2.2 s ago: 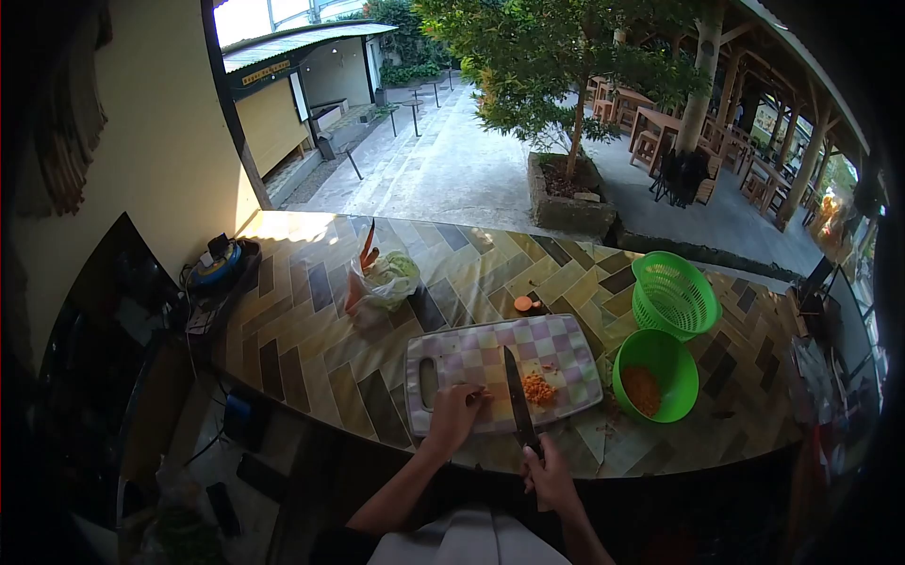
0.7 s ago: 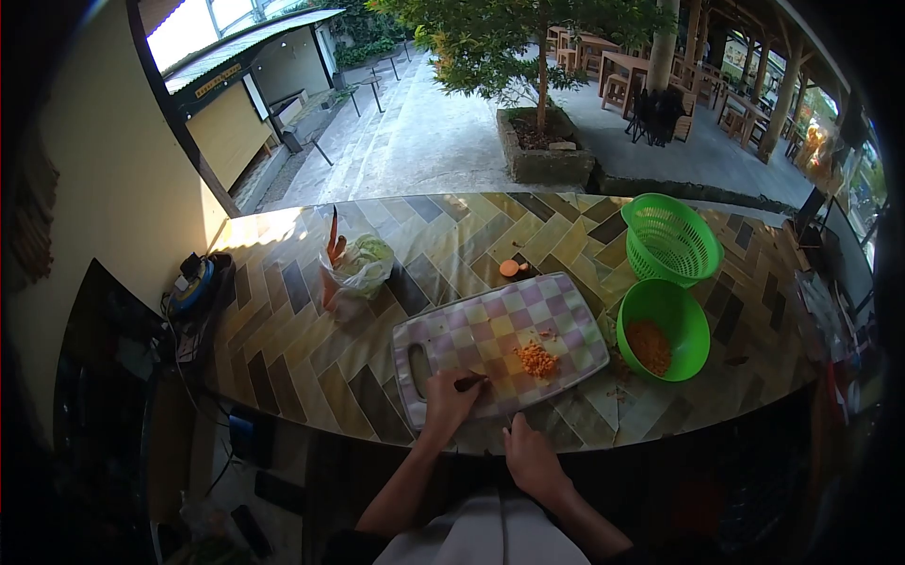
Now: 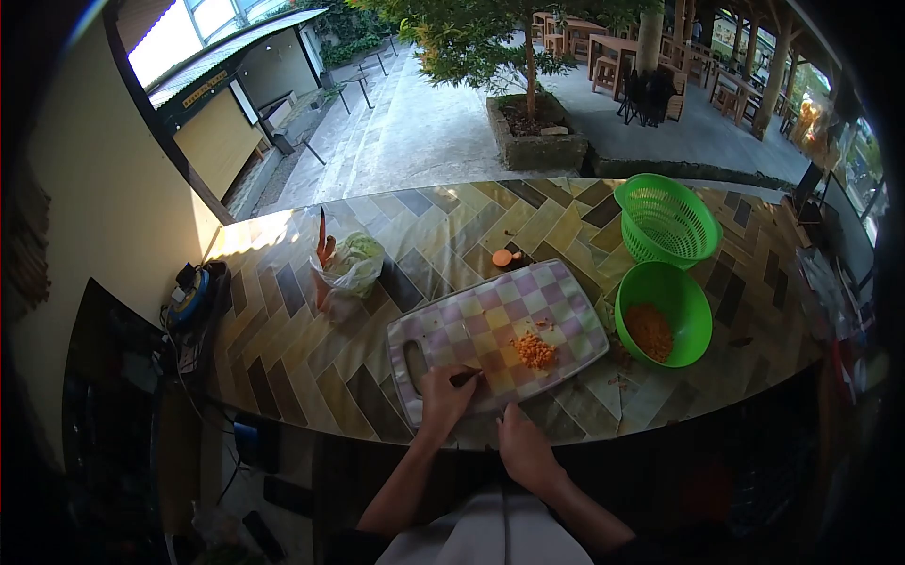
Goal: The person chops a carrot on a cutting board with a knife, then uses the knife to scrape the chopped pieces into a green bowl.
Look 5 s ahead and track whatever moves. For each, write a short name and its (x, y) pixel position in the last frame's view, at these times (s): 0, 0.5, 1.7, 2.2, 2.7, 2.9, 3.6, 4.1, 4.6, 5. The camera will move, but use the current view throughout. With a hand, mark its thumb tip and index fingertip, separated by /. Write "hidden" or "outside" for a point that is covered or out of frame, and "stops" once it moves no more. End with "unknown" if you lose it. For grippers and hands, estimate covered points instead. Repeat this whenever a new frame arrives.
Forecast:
black-handled kitchen knife: (492, 390) (491, 383) (484, 370) (483, 378) stops
right hand: (498, 422)/(508, 420) (497, 416)/(509, 412) (490, 400)/(502, 399) (488, 412)/(499, 409) (489, 408)/(500, 409) (488, 409)/(499, 407) (488, 406)/(499, 407) stops

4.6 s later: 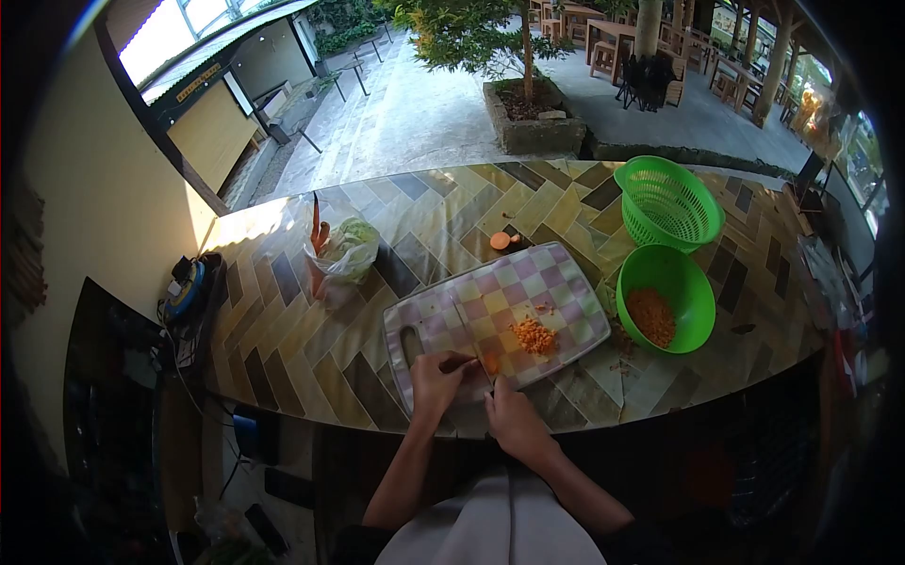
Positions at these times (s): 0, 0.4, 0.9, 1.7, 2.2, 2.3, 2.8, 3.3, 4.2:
black-handled kitchen knife: (482, 366) (481, 364) (501, 380) (547, 364) (542, 376) (543, 375) (535, 376) (511, 405) (493, 399)
carrot piece being chopped: (479, 363) (479, 361) (474, 365) (484, 371) (484, 366) (479, 367) (452, 368) (453, 374) (456, 376)
left hand: (467, 363)/(468, 356) (467, 364)/(469, 356) (464, 363)/(460, 336) (472, 373)/(479, 366) (466, 372)/(480, 363) (466, 373)/(478, 361) (458, 372)/(458, 362) stops
right hand: (485, 394)/(497, 391) (485, 393)/(498, 387) (514, 413)/(529, 397) (558, 410)/(568, 401) (554, 422)/(565, 415) (555, 422)/(566, 415) (554, 419)/(564, 412) (530, 434)/(536, 432) (512, 431)/(519, 427)

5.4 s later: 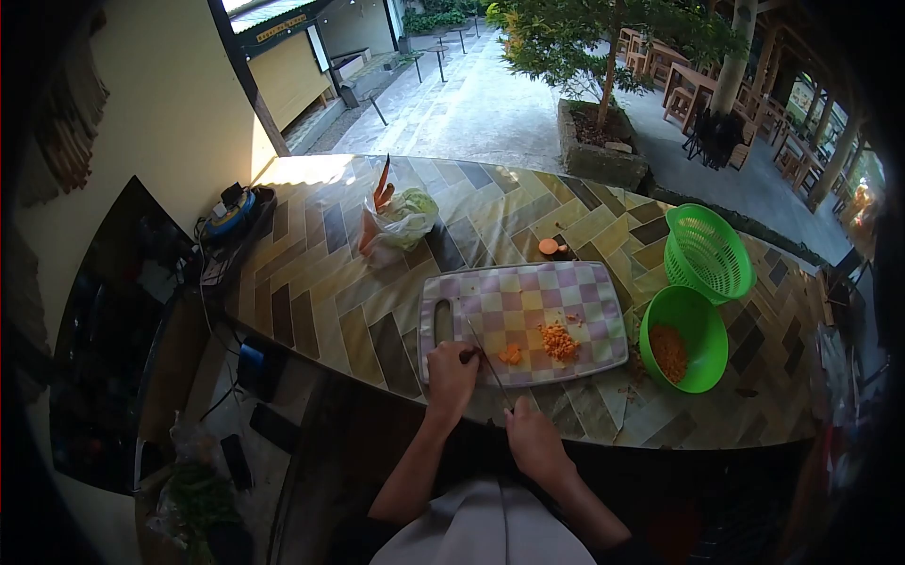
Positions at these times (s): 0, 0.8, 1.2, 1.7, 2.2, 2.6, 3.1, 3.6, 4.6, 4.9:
black-handled kitchen knife: (498, 380) (516, 368) (550, 365) (552, 374) (532, 386) (506, 382) (498, 389) (495, 388) (487, 376) (491, 376)
carrot piece being chopped: (475, 353) (480, 353) (511, 355) (513, 351) (463, 335) (471, 359) stops
left hand: (476, 355)/(476, 347) (479, 348)/(479, 343) (510, 364)/(520, 350) (513, 362)/(522, 352) (470, 343)/(472, 328) (475, 360)/(475, 350) (470, 366)/(471, 356) (472, 365)/(472, 357) (469, 370)/(472, 360) (468, 371)/(471, 361)
right hand: (504, 413)/(519, 417) (525, 403)/(534, 412) (559, 406)/(561, 421) (560, 414)/(560, 425) (543, 421)/(548, 434) (517, 414)/(526, 420) (510, 421)/(520, 424) (510, 421)/(522, 424) (497, 412)/(512, 411) (504, 414)/(519, 412)

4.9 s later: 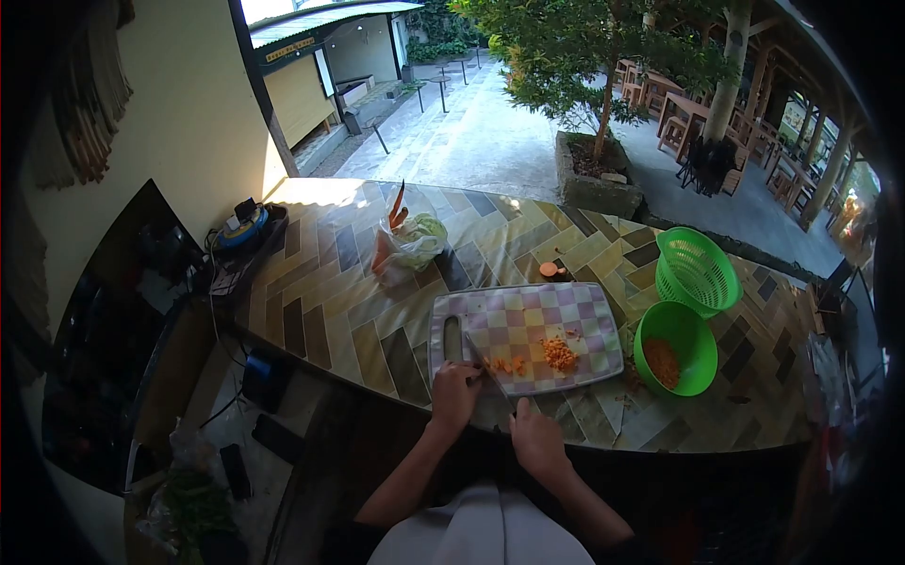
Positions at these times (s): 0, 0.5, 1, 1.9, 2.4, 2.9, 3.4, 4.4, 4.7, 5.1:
black-handled kitchen knife: (498, 384) (525, 396) (543, 399) (564, 388) (559, 390) (545, 395) (516, 397) (508, 403) (507, 404) (500, 407)
carrot piece being chopped: (479, 374) (495, 370) (495, 370) (512, 365) (510, 367) (484, 356) (473, 365) (460, 372) stops
left hand: (476, 380)/(478, 372) (491, 352)/(473, 330) (501, 340)/(499, 331) (509, 364)/(510, 364) (503, 369)/(506, 373) (488, 366)/(485, 358) (480, 368)/(475, 360) (466, 371)/(461, 365) (464, 382)/(457, 372) (462, 376)/(456, 374)
right hand: (510, 419)/(524, 418) (534, 428)/(550, 420) (553, 437)/(569, 429) (569, 425)/(577, 426) (565, 428)/(573, 428) (556, 434)/(562, 437) (529, 427)/(537, 429) (523, 436)/(530, 440) stops

